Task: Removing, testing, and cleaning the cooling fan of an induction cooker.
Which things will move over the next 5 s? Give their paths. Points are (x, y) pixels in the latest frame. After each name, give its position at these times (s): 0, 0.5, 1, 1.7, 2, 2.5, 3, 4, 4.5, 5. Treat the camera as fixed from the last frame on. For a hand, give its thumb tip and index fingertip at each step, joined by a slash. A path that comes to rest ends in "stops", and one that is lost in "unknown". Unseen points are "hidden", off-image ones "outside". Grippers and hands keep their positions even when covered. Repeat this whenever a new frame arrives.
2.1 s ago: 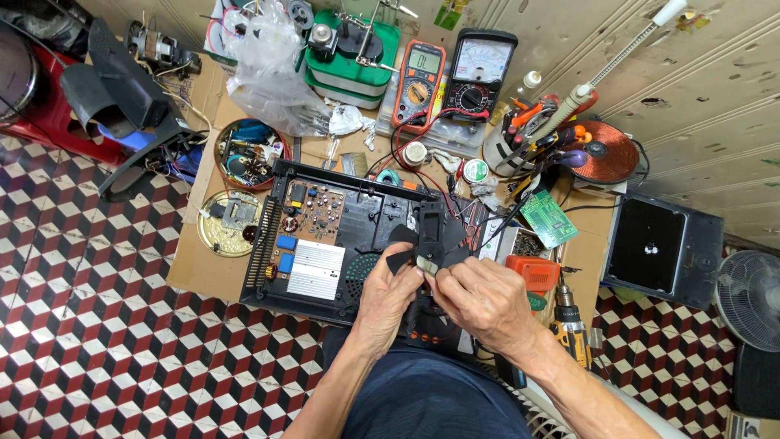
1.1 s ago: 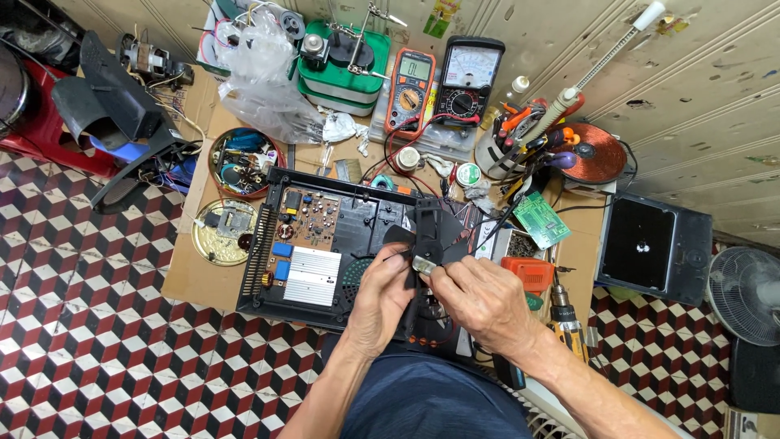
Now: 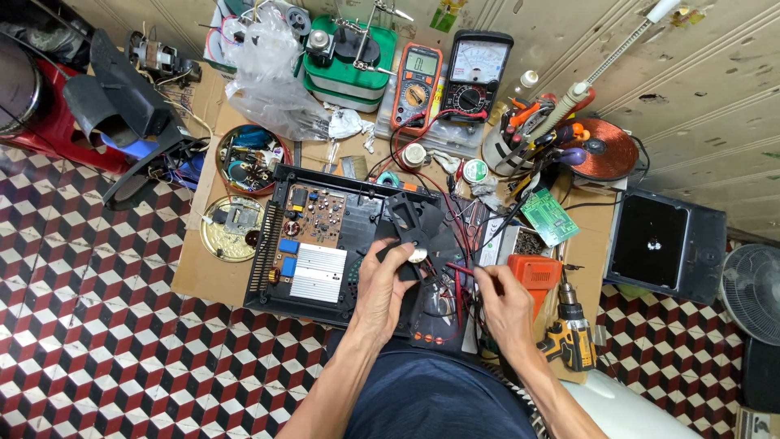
black cooling fan with bracket: (412, 240) (410, 239) (403, 239) (405, 237) (404, 237) (406, 238) (402, 237) (385, 223) (391, 213) (398, 203)
left hand: (405, 247)/(406, 237) (409, 250)/(402, 232) (404, 250)/(390, 230) (403, 248)/(397, 232) (400, 246)/(395, 233) (401, 248)/(398, 236) (395, 243)/(396, 235) (378, 228)/(380, 217) unknown
right hand: (478, 275)/(482, 276) (468, 264)/(458, 263) (429, 253)/(415, 270) (420, 258)/(407, 264) (421, 264)/(404, 263) (420, 260)/(408, 264) (459, 260)/(447, 254) (551, 87)/(530, 94) (550, 88)/(507, 100) (542, 87)/(515, 88)

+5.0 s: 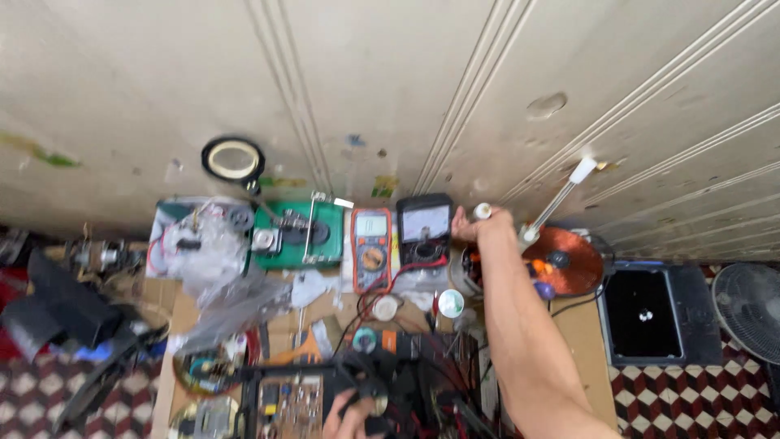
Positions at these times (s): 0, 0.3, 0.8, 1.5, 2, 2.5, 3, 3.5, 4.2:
black cooling fan with bracket: (370, 393) (363, 427) outside outside stops
clear oil bottle with needle tip: (480, 219) (473, 220) outside outside outside outside outside outside outside
left hand: (368, 426)/(368, 404) (355, 438)/(358, 415) outside outside stops
right hand: (490, 207)/(465, 210) (486, 201)/(462, 198) outside/(494, 397) outside outside outside outside outside outside

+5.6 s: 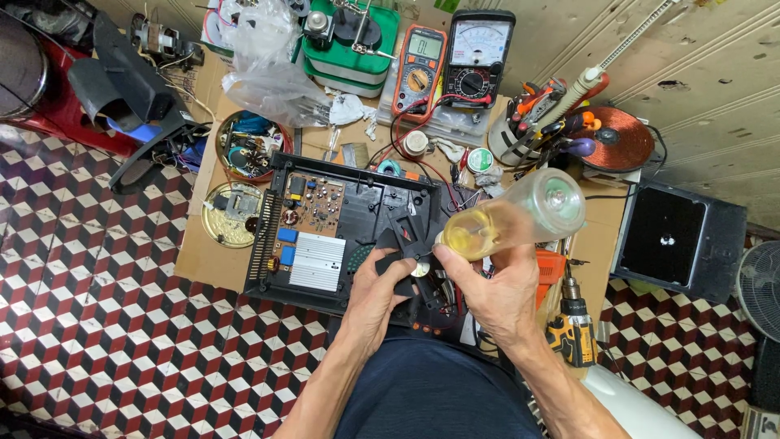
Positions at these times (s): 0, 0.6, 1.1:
clear oil bottle with needle tip: (514, 217) (516, 217) (547, 209)
right hand: (442, 254)/(485, 209) (442, 251)/(487, 208) (517, 210)/(521, 203)

